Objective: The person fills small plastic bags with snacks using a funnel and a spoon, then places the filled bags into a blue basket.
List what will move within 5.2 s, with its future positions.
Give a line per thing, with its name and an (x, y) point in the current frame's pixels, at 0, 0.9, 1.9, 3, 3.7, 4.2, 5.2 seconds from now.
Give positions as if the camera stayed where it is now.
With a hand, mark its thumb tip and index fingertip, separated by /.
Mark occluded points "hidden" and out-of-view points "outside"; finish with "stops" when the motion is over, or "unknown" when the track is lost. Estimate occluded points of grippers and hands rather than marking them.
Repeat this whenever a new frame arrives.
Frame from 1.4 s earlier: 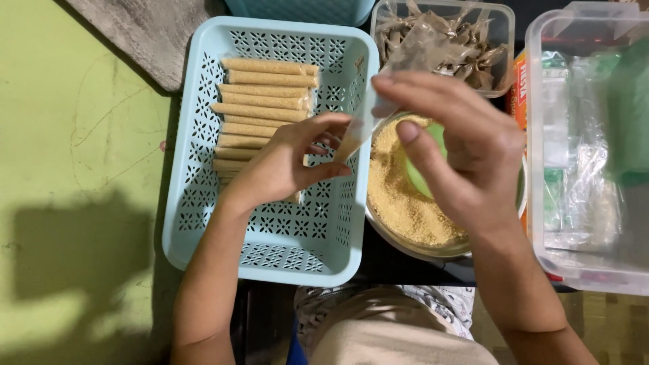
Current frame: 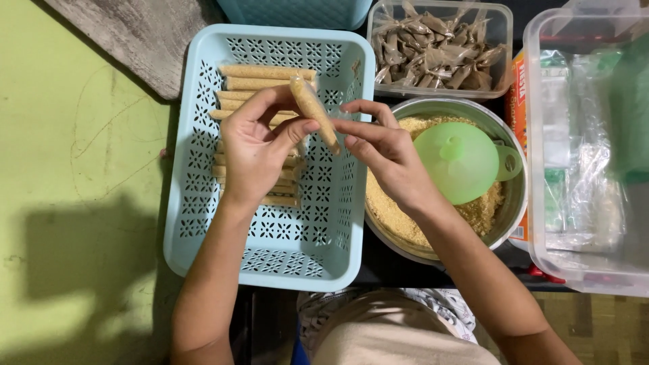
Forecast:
tube-shaped plastic bag of yellow crumbs: (315, 114) (291, 103) hidden hidden hidden hidden hidden
left hand: (317, 124)/(308, 94) (290, 96)/(267, 78) (185, 72)/(149, 46) (310, 144)/(307, 135) (369, 155)/(371, 135) (374, 167)/(380, 144) (369, 168)/(378, 151)
right hand: (349, 139)/(330, 121) (327, 159)/(325, 125) (295, 123)/(269, 110) (376, 160)/(372, 156) (427, 192)/(422, 191) (577, 109)/(575, 105) (619, 152)/(591, 141)

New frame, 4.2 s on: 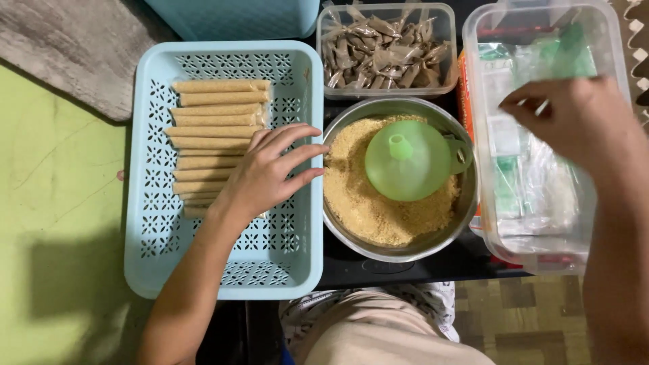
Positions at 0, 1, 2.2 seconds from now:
left hand: (322, 173)/(327, 150) (319, 175)/(326, 158) (342, 189)/(342, 141)
right hand: (511, 101)/(510, 97) (565, 138)/(540, 129) (580, 40)/(580, 42)

